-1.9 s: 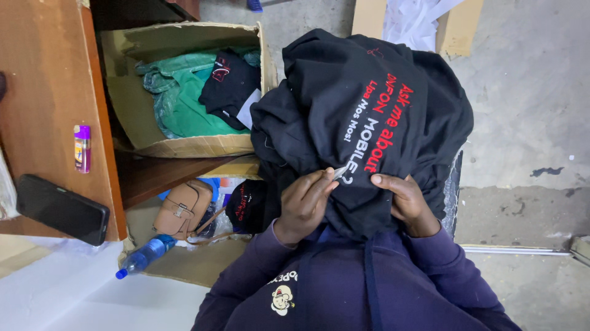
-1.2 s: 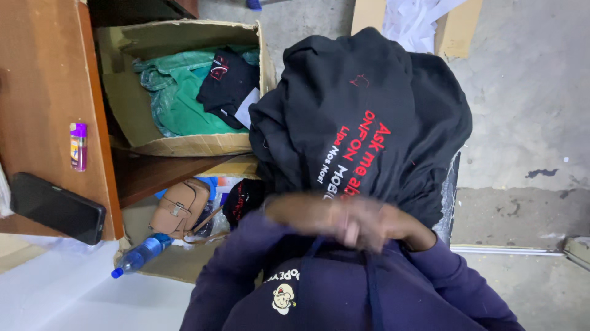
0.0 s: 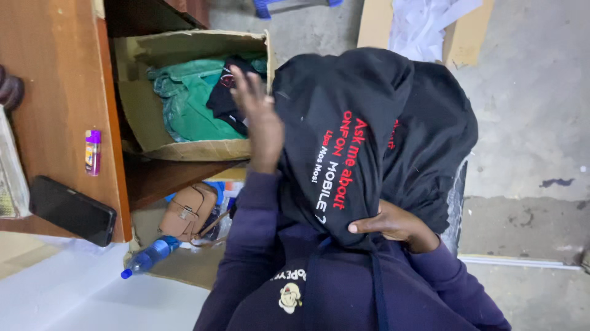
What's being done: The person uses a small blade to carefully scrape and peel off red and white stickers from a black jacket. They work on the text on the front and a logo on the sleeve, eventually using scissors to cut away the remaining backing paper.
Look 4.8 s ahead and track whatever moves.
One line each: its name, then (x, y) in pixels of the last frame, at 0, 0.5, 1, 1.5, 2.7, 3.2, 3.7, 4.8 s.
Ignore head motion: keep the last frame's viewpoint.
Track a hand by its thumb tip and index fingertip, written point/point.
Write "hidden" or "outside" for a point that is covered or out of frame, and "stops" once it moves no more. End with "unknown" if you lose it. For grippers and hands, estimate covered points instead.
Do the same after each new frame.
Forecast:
small metal thread snips: hidden hidden (260, 134) hidden hidden (179, 185) (360, 244) hidden
black embroidered shirt: (334, 152) (336, 152) (368, 141) (343, 133) (322, 146) (295, 136) (345, 149) (289, 154)
left hand: (286, 108)/(277, 90) (272, 116)/(261, 97) (266, 138)/(274, 132) (276, 200)/(277, 202) (306, 144)/(298, 115) (203, 176)/(196, 162) (364, 255)/(354, 246) (259, 200)/(241, 195)
right hand: (353, 233)/(343, 211) (358, 223)/(349, 210) (424, 190)/(461, 151) (358, 204)/(347, 182) (291, 262)/(280, 253) (357, 156)/(348, 145) (436, 156)/(412, 133) (338, 214)/(327, 186)

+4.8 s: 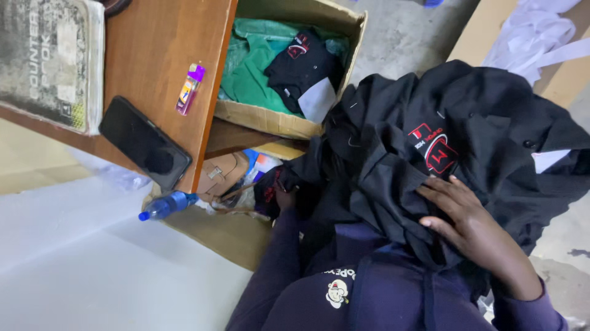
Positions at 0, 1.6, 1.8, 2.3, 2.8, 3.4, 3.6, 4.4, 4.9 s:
small metal thread snips: hidden hidden (336, 162) (404, 171) (424, 189) hidden hidden (418, 216) (436, 213)
black embroidered shirt: (433, 156) outside stops
black embroidered shirt: (286, 187) (433, 193) (440, 196) (468, 176) (466, 180) (451, 169) (456, 168) (441, 166) (443, 168)
left hand: (302, 186)/(283, 175) (369, 171)/(359, 168) (361, 163)/(358, 166) (437, 171)/(424, 172) (454, 201)/(440, 211) (465, 211)/(471, 173) (458, 218)/(469, 177) (430, 234)/(438, 210) (436, 230)/(440, 214)
right hand: (424, 229)/(418, 197) (555, 212)/(546, 192) (554, 234)/(568, 212) (527, 218)/(538, 214) (493, 215)/(490, 196) (440, 221)/(442, 209) (465, 205)/(457, 193) (443, 209)/(456, 192) (445, 210)/(460, 193)

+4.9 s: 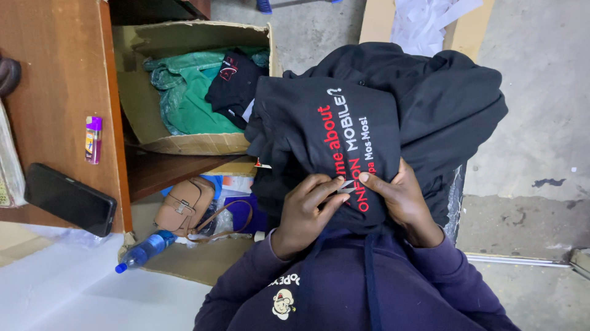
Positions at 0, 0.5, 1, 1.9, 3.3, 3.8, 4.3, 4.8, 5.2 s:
small metal thread snips: (343, 186) (344, 187) (346, 185) (351, 195) (355, 193) (353, 195) (338, 190) stops
right hand: (360, 179)/(369, 161) (360, 179)/(369, 162) (359, 179)/(369, 162) (362, 180)/(370, 165) (361, 179)/(370, 166) (365, 177)/(370, 166) (380, 178)/(373, 164) stops

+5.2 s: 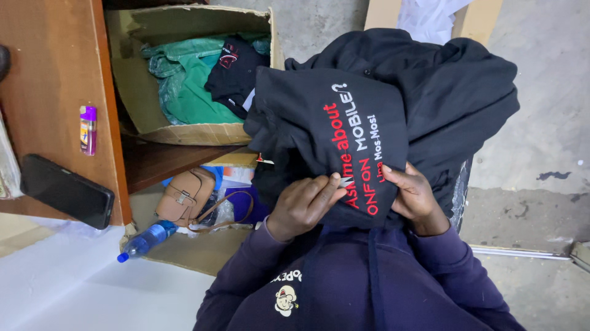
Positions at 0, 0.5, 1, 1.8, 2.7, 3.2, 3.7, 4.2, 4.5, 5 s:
small metal thread snips: (344, 182) (347, 181) (342, 197) (343, 197) (346, 197) (347, 195) (339, 193) (356, 187) (356, 184) (362, 166)
left hand: (343, 195)/(339, 181) (346, 192)/(345, 180) (344, 209)/(340, 194) (345, 209)/(342, 195) (346, 209)/(345, 193) (348, 206)/(349, 198) (343, 207)/(341, 190) (362, 199)/(359, 188) (358, 198)/(357, 181) (366, 178)/(363, 164)
right hand: (386, 174)/(378, 159) (387, 177)/(379, 160) (385, 172)/(377, 159) (388, 170)/(379, 158) (388, 172)/(379, 159) (387, 173)/(377, 160) (382, 184)/(373, 167) (393, 170)/(377, 163) (377, 160)/(384, 159) (382, 161)/(383, 161)

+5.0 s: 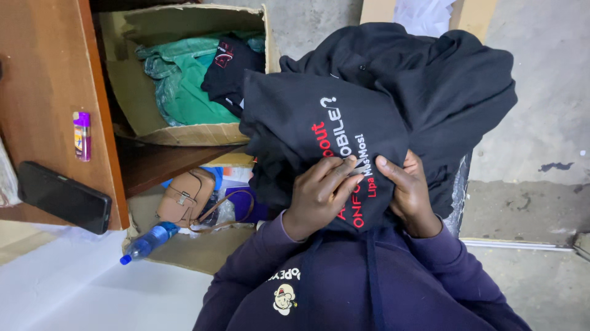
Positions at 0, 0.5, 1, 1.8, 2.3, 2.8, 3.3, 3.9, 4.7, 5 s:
small metal thread snips: (359, 167) (359, 167) (357, 166) (347, 173) (343, 171) (344, 171) (341, 172) (346, 171) (355, 213) (358, 226)
left hand: (363, 179)/(359, 165) (363, 179)/(361, 164) (358, 178)/(358, 167) (348, 185)/(345, 172) (342, 183)/(345, 171) (342, 182)/(347, 171) (340, 183)/(346, 170) (343, 182)/(349, 174) (345, 204)/(345, 179) (360, 235)/(377, 214)
right hand: (379, 161)/(380, 161) (383, 158)/(380, 156) (381, 161)/(379, 158) (391, 161)/(374, 159) (390, 164)/(371, 158) (392, 165)/(372, 158) (391, 167)/(372, 159) (390, 168)/(372, 160) (393, 171)/(377, 155) (412, 143)/(437, 131)

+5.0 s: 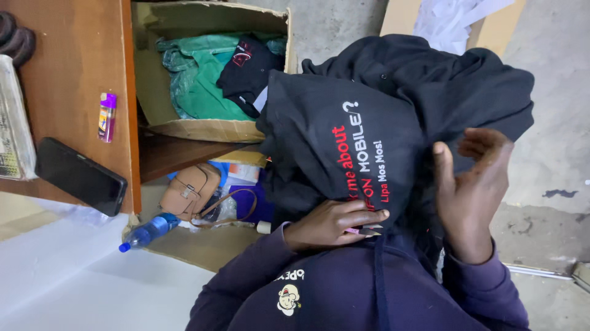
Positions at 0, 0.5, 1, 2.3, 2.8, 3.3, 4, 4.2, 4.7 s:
small metal thread snips: (367, 230) (360, 194) (353, 155) (362, 170) (357, 162) (357, 163) (357, 158) stops
black embroidered shirt: (355, 152) (356, 147) (363, 144) stops
left hand: (368, 239)/(388, 218) (373, 238)/(391, 228) (351, 169)/(354, 140) (360, 178)/(363, 166) (356, 174)/(354, 157) (355, 173)/(356, 159) (352, 167)/(353, 157) (353, 166)/(353, 155) (356, 168)/(356, 152)
right hand: (430, 151)/(456, 141) (363, 137)/(370, 137) (390, 132)/(377, 120) (391, 139)/(378, 124) (390, 138)/(378, 122) (390, 138)/(376, 125) (388, 139)/(376, 124) (387, 140)/(376, 126) (377, 152)/(382, 135)

